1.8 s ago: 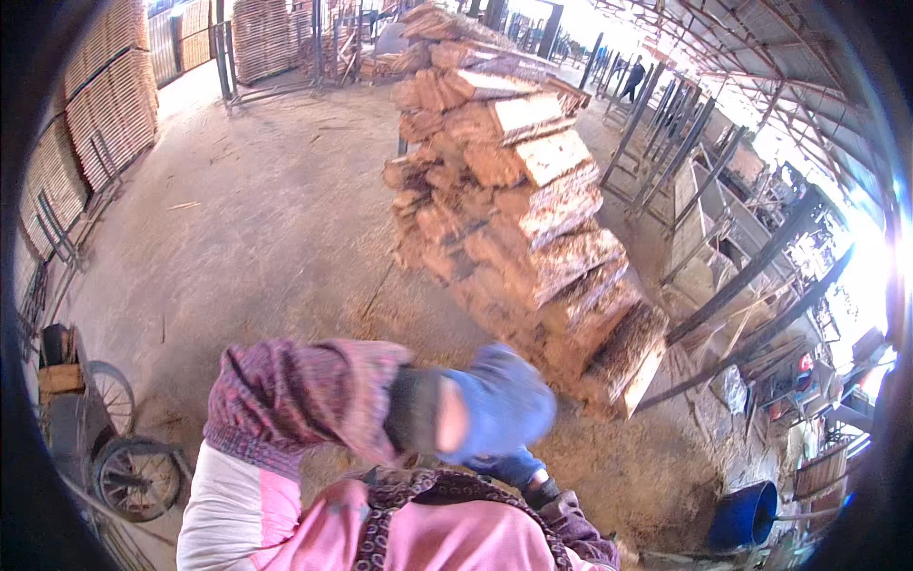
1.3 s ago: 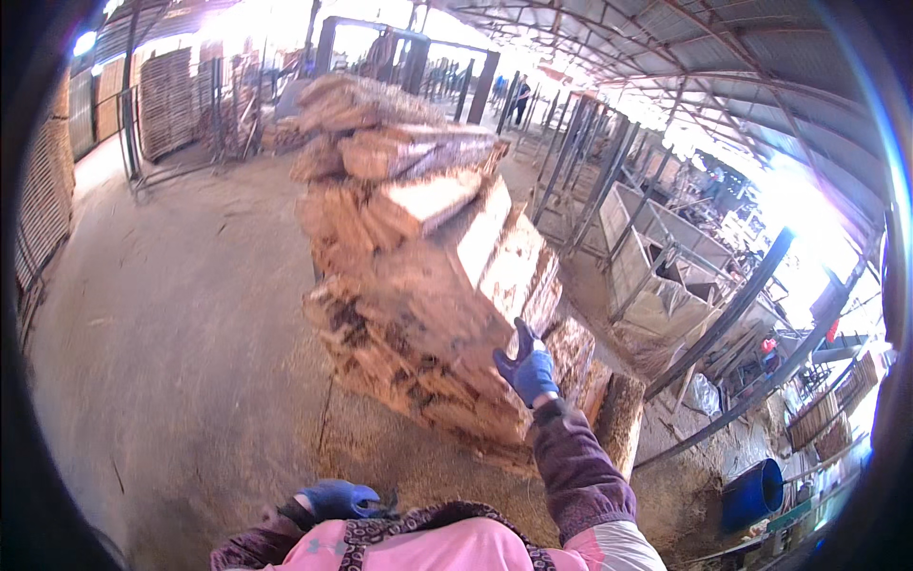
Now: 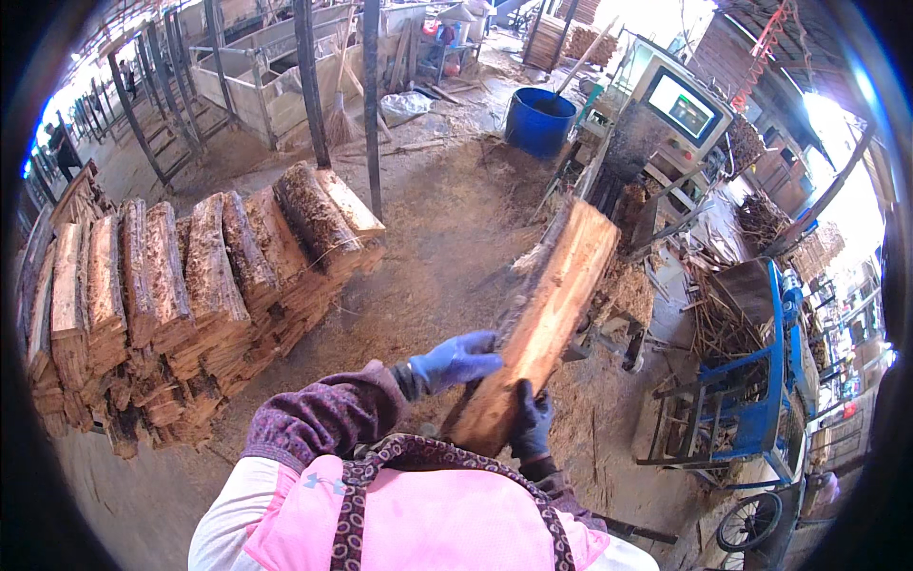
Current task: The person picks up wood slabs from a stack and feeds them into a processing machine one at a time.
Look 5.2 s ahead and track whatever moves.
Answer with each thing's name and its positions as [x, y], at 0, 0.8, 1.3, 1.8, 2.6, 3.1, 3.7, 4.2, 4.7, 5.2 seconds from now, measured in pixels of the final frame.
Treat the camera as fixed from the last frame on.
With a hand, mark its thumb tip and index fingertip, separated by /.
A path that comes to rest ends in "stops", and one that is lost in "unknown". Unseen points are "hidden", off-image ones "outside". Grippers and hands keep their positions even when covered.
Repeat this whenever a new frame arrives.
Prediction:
orange flat-faced wood slab: [67, 285] [67, 285] [61, 269] [266, 239] [566, 203] hidden hidden hidden hidden hidden
narrow rough-edged wood slab: hidden hidden hidden hidden hidden [61, 289] [46, 274] [228, 262] [490, 279] [588, 237]
left hand: [500, 363]/[506, 346] [265, 393]/[262, 389] [150, 367]/[164, 353] [264, 270]/[273, 259] [326, 332]/[330, 326] [118, 340]/[98, 335] [70, 353]/[70, 324] [215, 258]/[248, 245] [418, 288]/[448, 297] [338, 285]/[356, 283]
right hand: [525, 384]/[524, 376] [266, 294]/[261, 264] [95, 288]/[73, 275] [286, 327]/[302, 282] [453, 250]/[457, 252] [151, 299]/[143, 283] [72, 262]/[49, 263] [280, 330]/[285, 315] [463, 350]/[462, 345] [583, 276]/[565, 270]

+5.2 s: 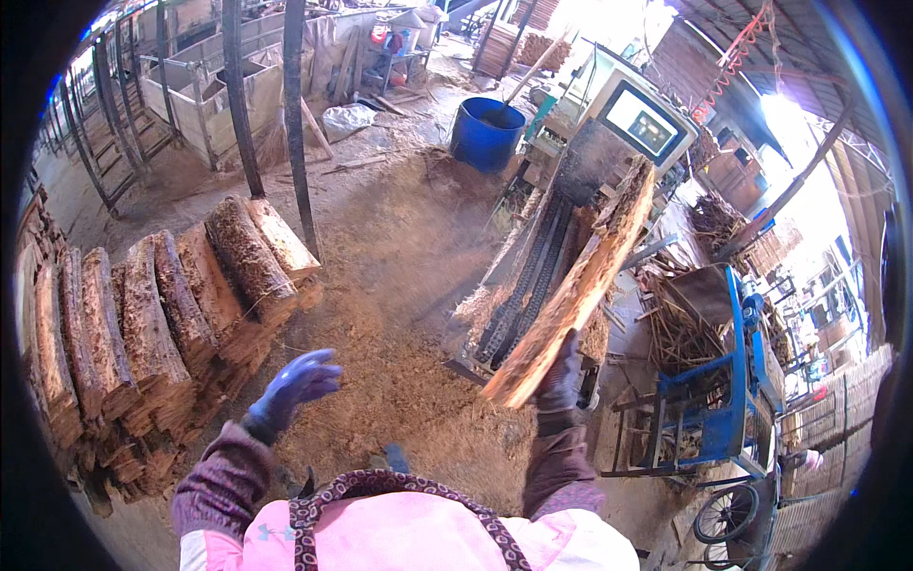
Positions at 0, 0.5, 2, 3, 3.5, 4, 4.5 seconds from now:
narrow rough-edged wood slab: [578, 285] [502, 321] [549, 266] hidden hidden hidden hidden
wide slab with flaky bark: [151, 321] [151, 321] [151, 321] [151, 321] [126, 315] [146, 302] [121, 331]
left hand: [313, 364]/[331, 356] [475, 343]/[491, 327] [356, 425]/[360, 431] [160, 413]/[156, 394] [188, 388]/[190, 403] [158, 398]/[174, 397] [169, 362]/[183, 351]
right hand: [577, 331]/[554, 321] [481, 409]/[474, 397] [518, 328]/[533, 317] [222, 386]/[223, 358] [188, 360]/[193, 358] [202, 341]/[198, 332] [255, 404]/[268, 405]

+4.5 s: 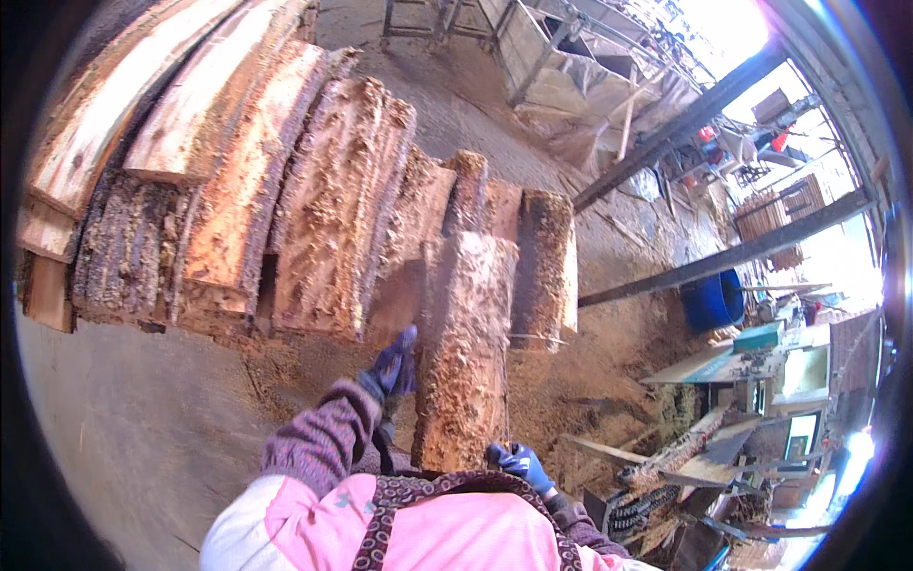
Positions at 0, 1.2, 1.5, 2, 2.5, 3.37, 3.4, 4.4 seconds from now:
wide slab with flaky bark: [465, 350] [721, 523] [691, 506] [704, 525] [704, 525] [704, 525] [704, 525] hidden
thick ridged wood slab: [411, 221] [411, 221] [411, 221] [411, 221] [411, 221] [411, 221] [411, 221] [404, 243]
left hand: [414, 329]/[442, 336] [608, 500]/[618, 476] [482, 454]/[477, 439] [416, 412]/[408, 415] [456, 432]/[449, 432] [467, 428]/[461, 426] [463, 424]/[457, 422] [375, 324]/[377, 324]
right hand: [491, 456]/[493, 457] [694, 537]/[688, 524] [660, 500]/[660, 500] [493, 478]/[491, 472] [522, 486]/[516, 484] [508, 483]/[506, 476] [507, 484]/[504, 478] [430, 312]/[418, 316]

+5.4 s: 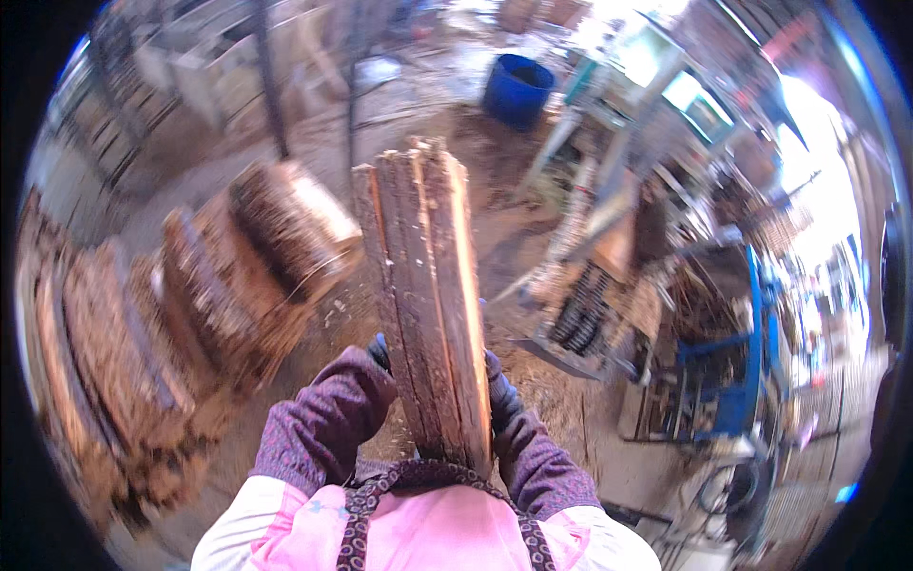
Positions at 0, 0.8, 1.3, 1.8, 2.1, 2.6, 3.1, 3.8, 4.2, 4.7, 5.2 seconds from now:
thick ridged wood slab: [425, 307] [613, 249] [632, 242] [616, 257] [616, 257] hidden hidden hidden hidden hidden hidden
thin dark bark strip: [204, 278] [204, 278] [204, 278] [204, 278] [204, 278] [204, 278] [199, 281] [204, 283] [220, 271] [267, 243] [277, 265]
left hand: [437, 287]/[465, 281] [434, 378]/[431, 372] [428, 402]/[418, 391] [406, 404]/[401, 398] [316, 416]/[316, 412] [223, 375]/[251, 386] [227, 377]/[240, 358] [243, 340]/[224, 336] [234, 305]/[223, 293] [247, 230]/[255, 228] [231, 360]/[247, 365]
right hand: [481, 369]/[469, 356] [615, 256]/[618, 254] [581, 275]/[621, 261] [455, 423]/[461, 395] [388, 390]/[396, 363] [243, 329]/[256, 311] [204, 322]/[227, 278] [239, 302]/[244, 313] [253, 285]/[258, 285] [323, 263]/[331, 251] [288, 300]/[305, 289]

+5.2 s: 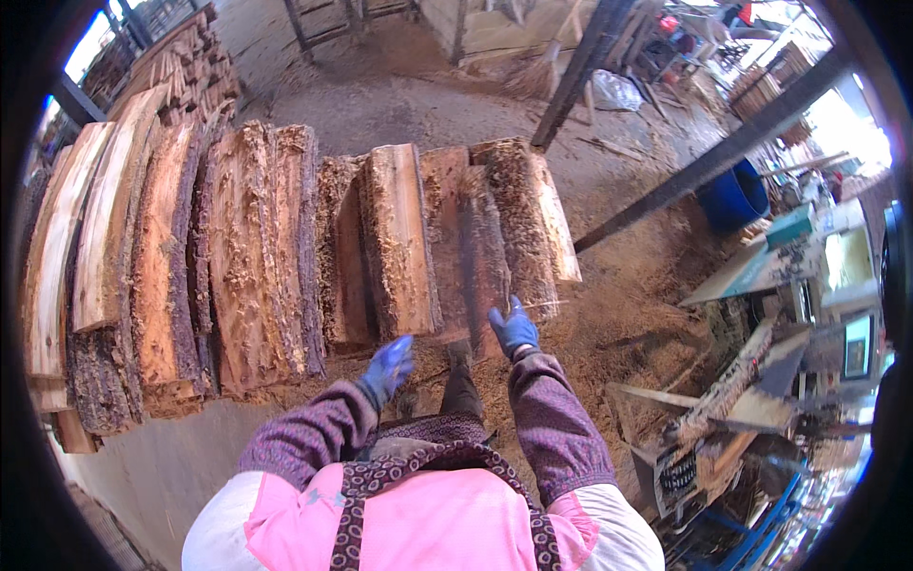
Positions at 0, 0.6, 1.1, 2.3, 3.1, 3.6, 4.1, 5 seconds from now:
thin dark bark strip: [485, 257] [468, 243] [468, 243] [468, 243] [468, 243] [468, 243] [434, 272] [453, 243]
thick slab with dark stripe: [401, 240] [397, 208] [422, 196] [717, 511] [751, 420] [755, 428] hidden hidden
left hand: [402, 338]/[411, 345] [370, 333]/[391, 319] [396, 314]/[400, 307] [659, 457]/[661, 428] [599, 439]/[594, 428] [458, 373]/[456, 376] [426, 348]/[419, 345] [512, 271]/[499, 275]
right hand: [493, 311]/[512, 307] [417, 276]/[431, 267] [426, 216]/[414, 224] [675, 511]/[693, 500] [751, 417]/[751, 415] [595, 384]/[610, 365] [536, 310]/[525, 327] [549, 299]/[552, 280]

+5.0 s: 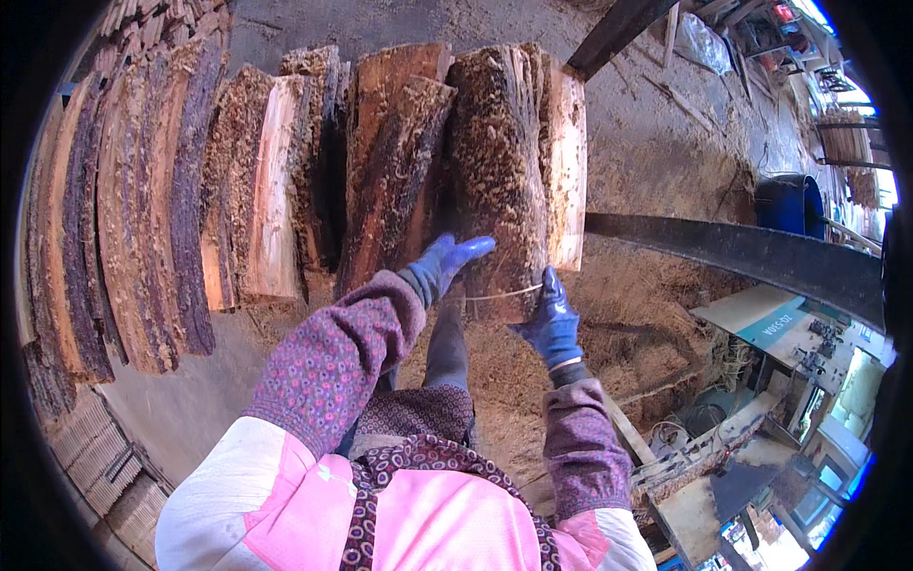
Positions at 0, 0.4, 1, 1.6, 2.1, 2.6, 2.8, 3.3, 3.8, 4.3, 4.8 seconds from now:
rounded dark bark slab: [498, 183] [486, 178] [378, 179] [371, 213] stops
tan slab with bark edge: hidden [519, 138] [500, 180] [485, 315] [594, 513] [675, 527] [675, 534] [654, 550] stops
broad reddish-brown wood slab: hidden hidden hidden [493, 139] [493, 139] [493, 139] [493, 139] [483, 166] [504, 188] [522, 386] [616, 547]
left hand: [485, 245]/[471, 239] [476, 224]/[493, 224] [370, 272]/[332, 236] [454, 295]/[473, 299] [546, 546]/[577, 508] [577, 542]/[597, 523] [555, 459]/[561, 440] [420, 290]/[419, 275] [448, 234]/[459, 250] [501, 335]/[524, 338] outside
right hand: [518, 303]/[539, 270] [497, 317]/[509, 287] [508, 295]/[526, 279] [496, 431]/[500, 420] [539, 528]/[554, 509] [683, 536]/[680, 528] [670, 535]/[680, 534] [498, 287]/[506, 275] [533, 292]/[539, 282] [476, 528]/[513, 508] [552, 566]/[556, 546]

